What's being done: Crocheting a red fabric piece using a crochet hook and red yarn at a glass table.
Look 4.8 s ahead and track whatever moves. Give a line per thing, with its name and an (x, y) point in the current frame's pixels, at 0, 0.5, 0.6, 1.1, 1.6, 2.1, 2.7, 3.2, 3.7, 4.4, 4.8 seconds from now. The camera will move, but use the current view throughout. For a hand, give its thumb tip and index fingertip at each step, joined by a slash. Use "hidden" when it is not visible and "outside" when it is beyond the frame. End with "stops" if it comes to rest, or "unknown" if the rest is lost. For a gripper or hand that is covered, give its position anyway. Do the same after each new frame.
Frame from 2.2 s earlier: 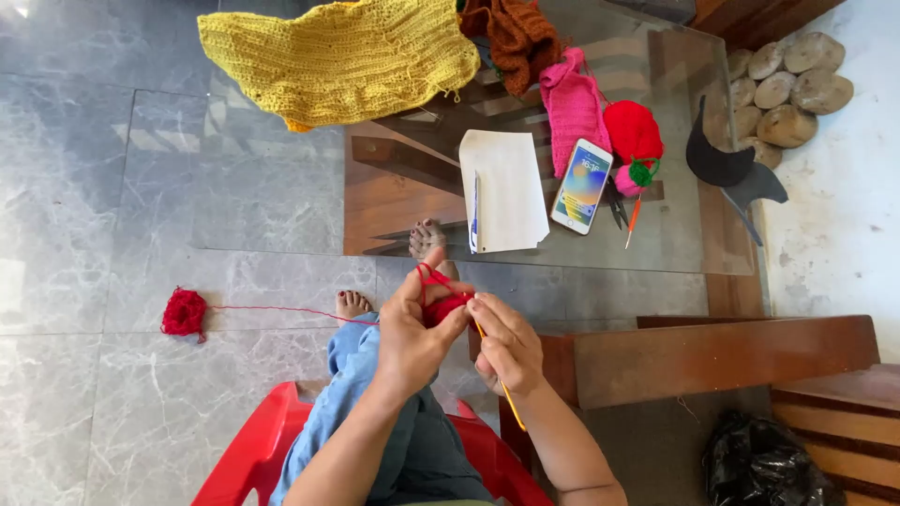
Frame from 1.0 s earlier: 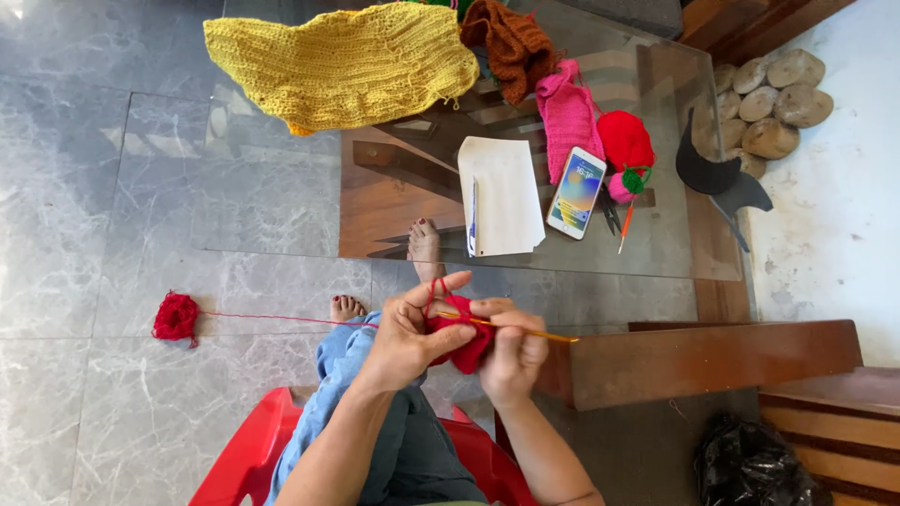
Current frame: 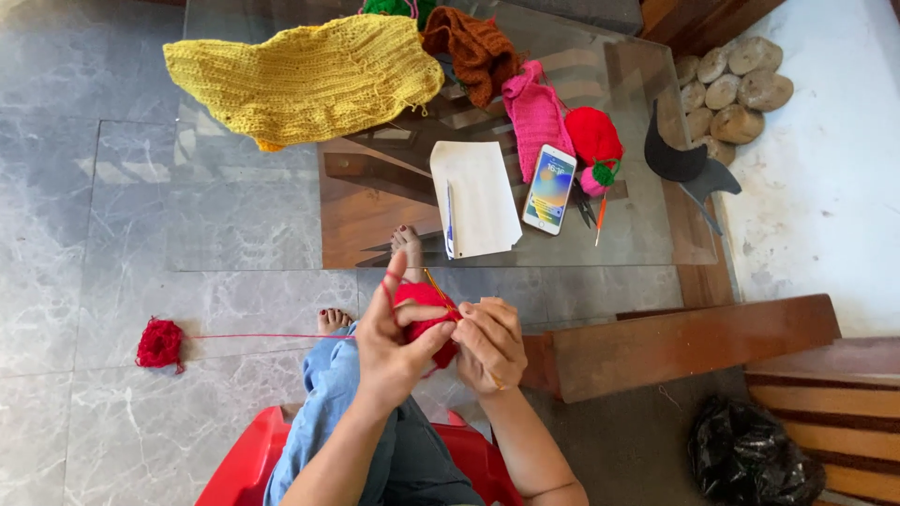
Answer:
gold crochet hook: (461, 320) (510, 329) (514, 334) (500, 326) (505, 311) (465, 326) (517, 323) (506, 307) (521, 310) (475, 319) (490, 314)
red crocheted piece: (427, 318) (432, 340) (431, 341) (438, 341) (456, 344) (441, 333) (431, 346) (435, 351) (458, 336) (445, 343) (435, 352)
left hand: (454, 326)/(396, 246) (446, 334)/(418, 262) (444, 332)/(418, 263) (450, 337)/(432, 275) (417, 354)/(421, 278) (447, 324)/(413, 261) (444, 327)/(414, 259) (443, 326)/(427, 268) (432, 311)/(417, 343) (450, 329)/(421, 261) (444, 330)/(426, 262)
right hand: (446, 326)/(454, 331) (508, 331)/(498, 328) (511, 334)/(502, 329) (502, 322)/(494, 324) (514, 310)/(507, 312) (456, 331)/(457, 324) (517, 322)/(510, 317) (512, 307)/(504, 304) (532, 308)/(526, 306) (470, 319)/(469, 314) (498, 311)/(494, 309)

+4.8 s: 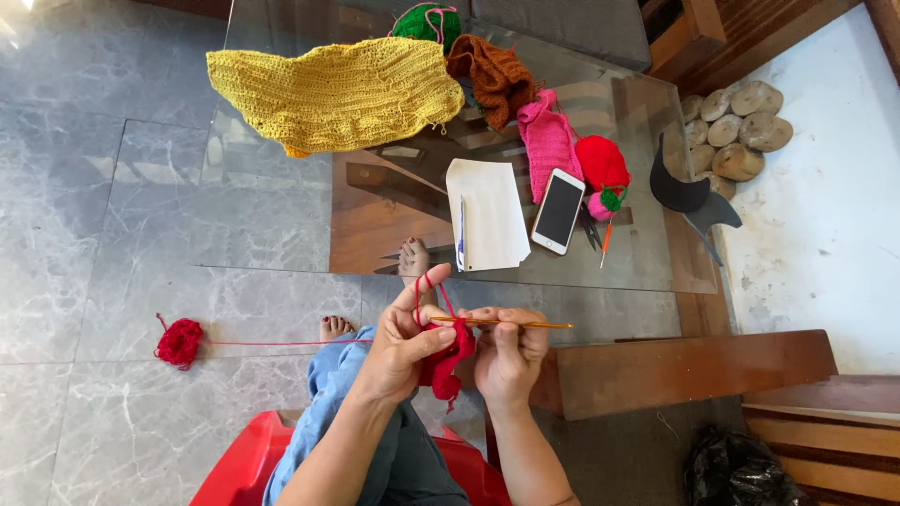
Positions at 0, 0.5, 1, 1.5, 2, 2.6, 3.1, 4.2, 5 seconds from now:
gold crochet hook: (501, 323) (526, 330) (513, 318) (514, 315) (498, 330) (510, 344) (491, 318) (477, 363) (467, 321)
red crocheted piece: (446, 357) (439, 360) (440, 375) (438, 333) (444, 344) (433, 342) (441, 344) (420, 317) (436, 323)
left hand: (456, 336)/(441, 270) (443, 339)/(443, 270) (436, 341)/(448, 288) (448, 328)/(423, 267) (450, 326)/(428, 270) (444, 324)/(425, 269) (454, 335)/(435, 275) (429, 311)/(408, 296) (452, 320)/(422, 272)
right hand: (508, 321)/(504, 319) (530, 330)/(526, 327) (522, 318)/(520, 313) (520, 313)/(521, 315) (497, 326)/(502, 329) (507, 348)/(515, 349) (503, 316)/(498, 312) (467, 370)/(471, 368) (468, 332)/(465, 323)

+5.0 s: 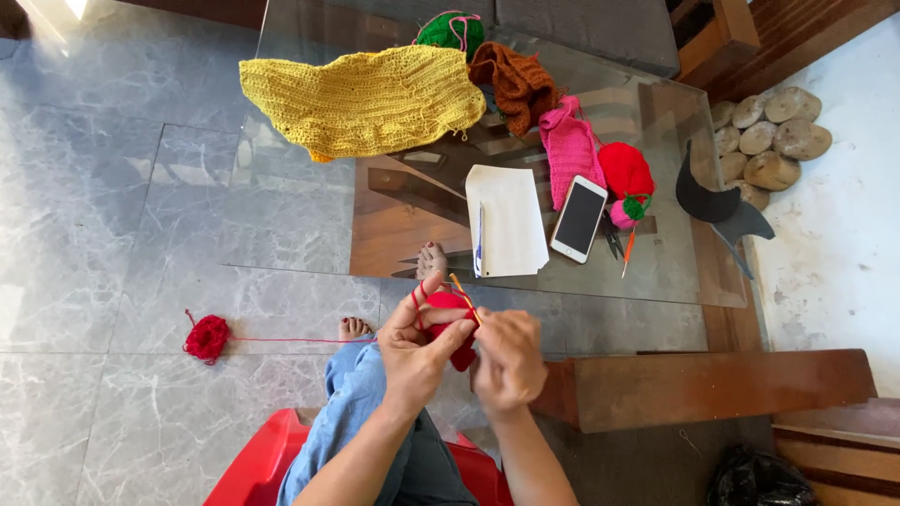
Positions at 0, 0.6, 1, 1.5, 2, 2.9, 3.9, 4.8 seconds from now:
gold crochet hook: (482, 326) (518, 340) (525, 345) (529, 358) (501, 344) (526, 315) (522, 340) (499, 375)
red crocheted piece: (451, 327) (451, 344) (454, 349) (454, 356) (453, 346) (476, 360) (473, 345) (447, 329)
small loose ball of red yarn: (207, 339) (207, 339) (207, 339) (207, 339) (207, 339) (216, 338) (230, 337) (230, 337)
left hand: (467, 324)/(438, 276) (461, 329)/(441, 280) (456, 330)/(448, 282) (451, 330)/(452, 290) (472, 328)/(454, 295) (435, 372)/(450, 264) (482, 350)/(442, 264) (461, 322)/(427, 267)
right hand: (482, 337)/(480, 328) (512, 341)/(513, 338) (521, 347)/(524, 344) (523, 361)/(522, 357) (490, 344)/(489, 337) (532, 313)/(527, 311) (523, 343)/(518, 344) (476, 360)/(475, 358)

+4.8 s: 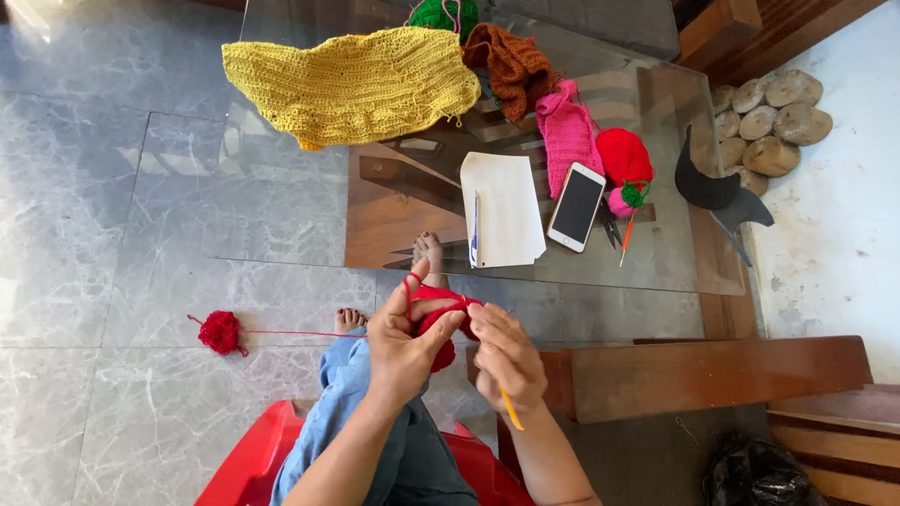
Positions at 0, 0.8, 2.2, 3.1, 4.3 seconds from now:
gold crochet hook: (495, 370) (530, 331) (525, 323) (512, 334) (547, 334)
red crocheted piece: (442, 323) (456, 337) (459, 352) (455, 343) (447, 363)
left hand: (457, 316)/(421, 259) (468, 328)/(445, 264) (472, 339)/(461, 274) (465, 325)/(401, 244) (457, 352)/(457, 277)
right hand: (472, 355)/(471, 352) (534, 333)/(528, 328) (535, 325)/(533, 321) (511, 339)/(507, 333) (551, 334)/(551, 333)

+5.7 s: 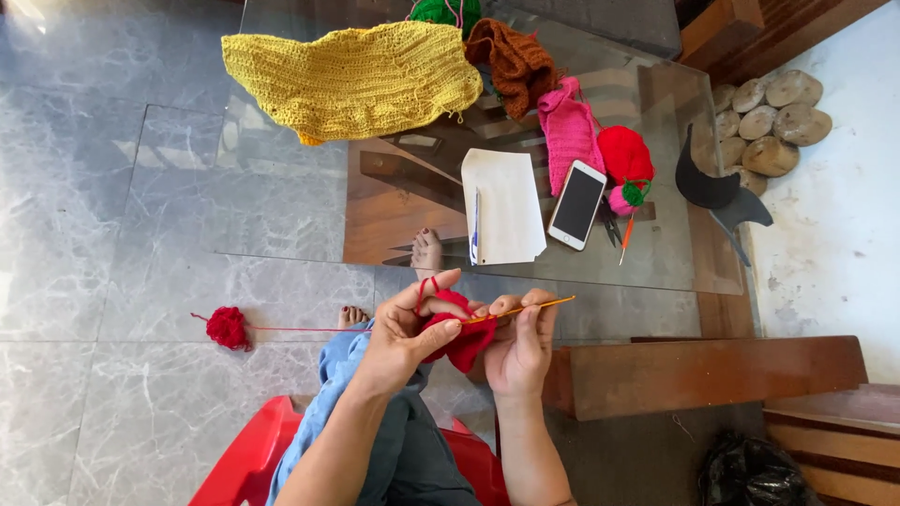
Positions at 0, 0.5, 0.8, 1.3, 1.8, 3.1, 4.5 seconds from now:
gold crochet hook: (513, 312) (534, 335) (487, 330) (536, 330) (487, 324) (490, 322) (485, 329)
red crocheted piece: (458, 333) (453, 328) (448, 314) (453, 316) (447, 324) (454, 343) (451, 322)
left hand: (464, 330)/(454, 270) (455, 318)/(442, 268) (466, 321)/(440, 259) (453, 312)/(440, 267) (472, 318)/(429, 251) (470, 330)/(462, 286) (459, 328)/(405, 249)
right hand: (534, 310)/(530, 307) (534, 328)/(523, 335) (480, 338)/(482, 340) (549, 333)/(546, 333) (491, 329)/(490, 327) (497, 321)/(498, 323) (487, 332)/(483, 341)

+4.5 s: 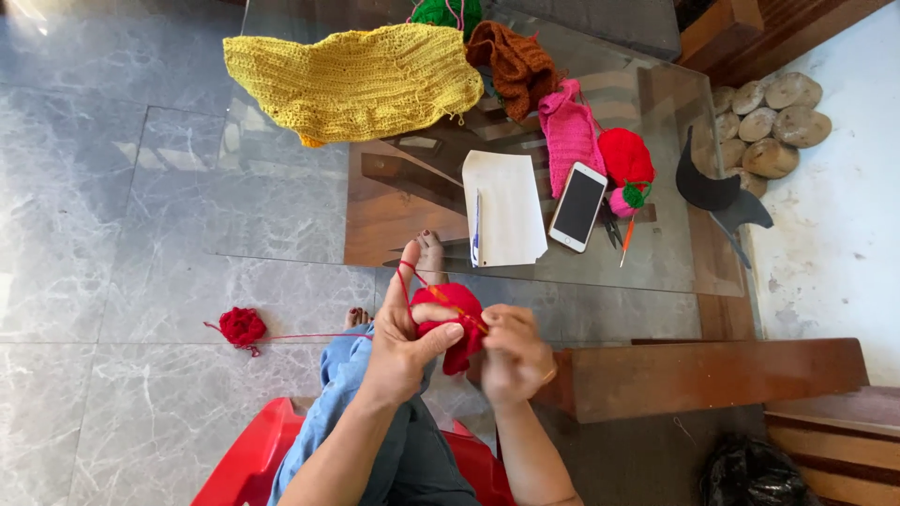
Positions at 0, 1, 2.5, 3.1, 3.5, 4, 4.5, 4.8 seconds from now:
gold crochet hook: (487, 330) (488, 325) (499, 342) (523, 316) (492, 367) (521, 349) (495, 331) (471, 322)
red crocheted piece: (453, 323) (446, 331) (455, 328) (447, 343) (446, 327) (455, 327) (460, 334) (453, 325)
left hand: (461, 329)/(407, 251) (466, 321)/(415, 249) (476, 334)/(444, 258) (461, 345)/(453, 274) (460, 319)/(434, 260) (459, 328)/(438, 264) (474, 335)/(446, 267) (464, 324)/(424, 256)
right hand: (489, 333)/(485, 342) (476, 325)/(484, 326) (490, 341)/(487, 345) (542, 311)/(539, 311) (474, 373)/(474, 369) (518, 341)/(504, 346) (497, 328)/(494, 333) (467, 336)/(467, 340)

